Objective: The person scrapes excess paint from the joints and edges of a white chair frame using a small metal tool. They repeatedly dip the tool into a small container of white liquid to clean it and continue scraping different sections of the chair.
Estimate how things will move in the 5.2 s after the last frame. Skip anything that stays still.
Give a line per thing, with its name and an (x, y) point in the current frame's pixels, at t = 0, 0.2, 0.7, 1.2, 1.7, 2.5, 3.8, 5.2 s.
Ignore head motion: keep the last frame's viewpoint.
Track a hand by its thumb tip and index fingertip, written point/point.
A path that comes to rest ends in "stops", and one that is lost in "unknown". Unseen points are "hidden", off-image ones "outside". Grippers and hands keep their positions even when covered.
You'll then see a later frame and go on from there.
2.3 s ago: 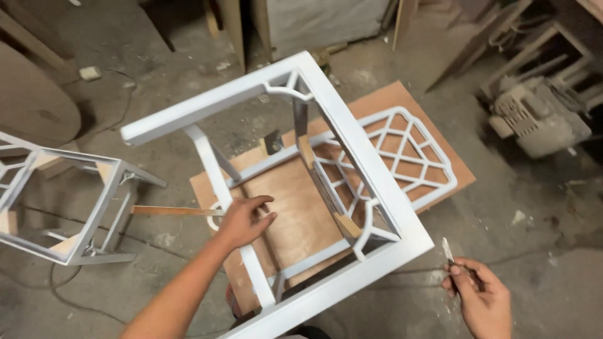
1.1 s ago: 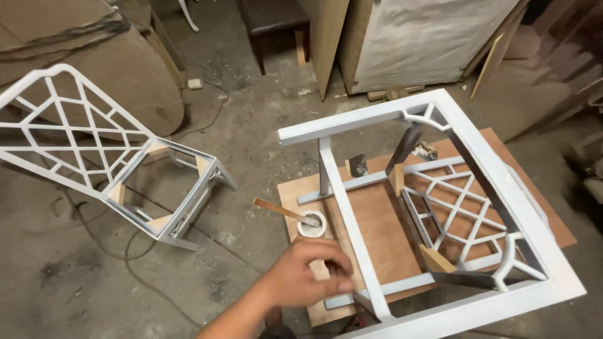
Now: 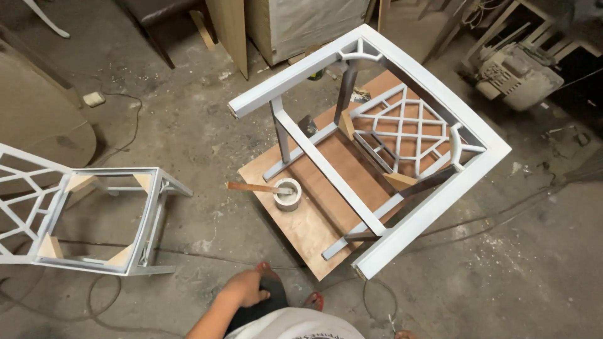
small metal scraping tool: (393, 325) (384, 324) (312, 263) (297, 211) (297, 205) (292, 198) (509, 151) (479, 137)
long wooden stirring stick: (259, 188) (259, 188) (259, 188) (264, 186) (252, 159) (243, 168) (274, 169) (274, 169)
small round container of white paste: (287, 193) (287, 193) (287, 193) (289, 180) (285, 176) stops
left hand: (270, 295)/(262, 275) (273, 277)/(270, 264) (276, 197)/(265, 181) (280, 188)/(283, 185) (266, 161)/(270, 163) (257, 164)/(263, 166) (341, 133)/(345, 127) (344, 165)/(343, 155)
right hand: (402, 322)/(397, 322) (387, 326)/(386, 324) (315, 268)/(312, 269) (301, 213)/(300, 213) (298, 207)/(298, 206) (292, 202)/(291, 196) (520, 158)/(510, 151) (497, 133)/(497, 145)

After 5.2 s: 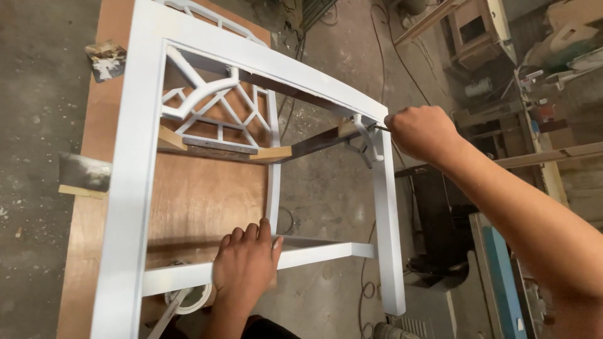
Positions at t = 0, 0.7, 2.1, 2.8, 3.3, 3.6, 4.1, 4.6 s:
small metal scraping tool: (382, 128) (379, 126) (361, 114) (362, 116) (411, 130) (399, 139) (396, 143) (403, 152)
right hand: (401, 124)/(404, 134) (390, 129)/(396, 137) (380, 113)/(386, 125) (380, 111)/(389, 125) (418, 137)/(417, 139) (405, 148)/(403, 151) (397, 145)/(402, 153) (403, 145)/(407, 156)

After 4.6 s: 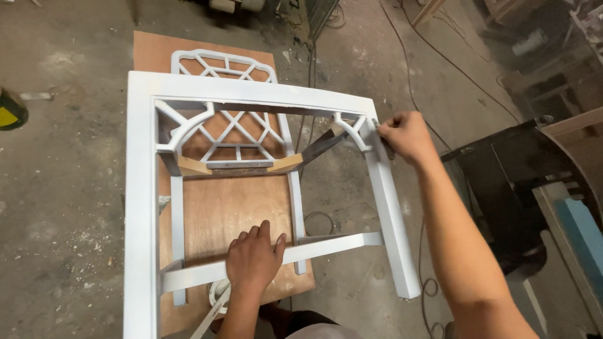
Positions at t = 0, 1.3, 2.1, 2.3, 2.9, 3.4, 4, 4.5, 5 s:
small metal scraping tool: (383, 137) (372, 108) (368, 112) (370, 118) (372, 112) (369, 121) (369, 119) (373, 119) (397, 100)
left hand: (283, 237)/(266, 231) (278, 235)/(255, 224) (276, 235)/(257, 229) (276, 235)/(257, 230) (275, 238)/(253, 224) (276, 237)/(254, 224) (276, 237)/(255, 224) (275, 237)/(254, 223) (276, 235)/(256, 228)
right hand: (382, 130)/(386, 140) (383, 97)/(392, 99) (384, 103)/(385, 105) (388, 103)/(389, 110) (386, 109)/(381, 104) (379, 120)/(376, 121) (384, 121)/(385, 124) (384, 117)/(383, 116) (412, 99)/(407, 96)

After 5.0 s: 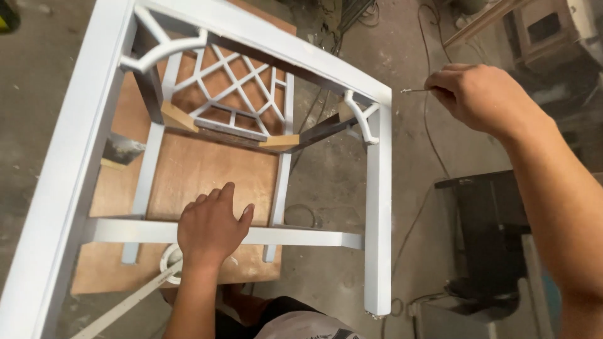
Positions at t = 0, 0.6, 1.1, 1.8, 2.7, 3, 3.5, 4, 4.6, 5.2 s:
small metal scraping tool: (420, 90) (438, 180) (381, 219) (374, 225) (374, 222) (365, 233) (284, 291) (194, 260) (200, 261) (191, 266)
long wooden stirring stick: (127, 303) (127, 303) (127, 303) (127, 303) (127, 303) (127, 303) (128, 262) (129, 265) (141, 266) (125, 269)
small round container of white paste: (173, 264) (173, 264) (173, 264) (173, 264) (173, 264) (183, 256) (182, 255) (177, 257) (184, 258) (177, 258)
left hand: (250, 207)/(231, 195) (248, 205)/(227, 193) (261, 202)/(232, 193) (268, 208)/(246, 187) (184, 288)/(135, 286) (195, 263)/(152, 251) (171, 248)/(158, 254) (162, 248)/(162, 237) (162, 253)/(163, 251) (161, 258)/(159, 252)
right hand: (437, 92)/(432, 88) (445, 186)/(441, 184) (384, 224)/(382, 222) (377, 226)/(375, 224) (376, 221)/(375, 220) (369, 238)/(366, 235) (284, 294)/(285, 292) (195, 261)/(208, 255) (204, 262)/(210, 261) (194, 268)/(199, 269)

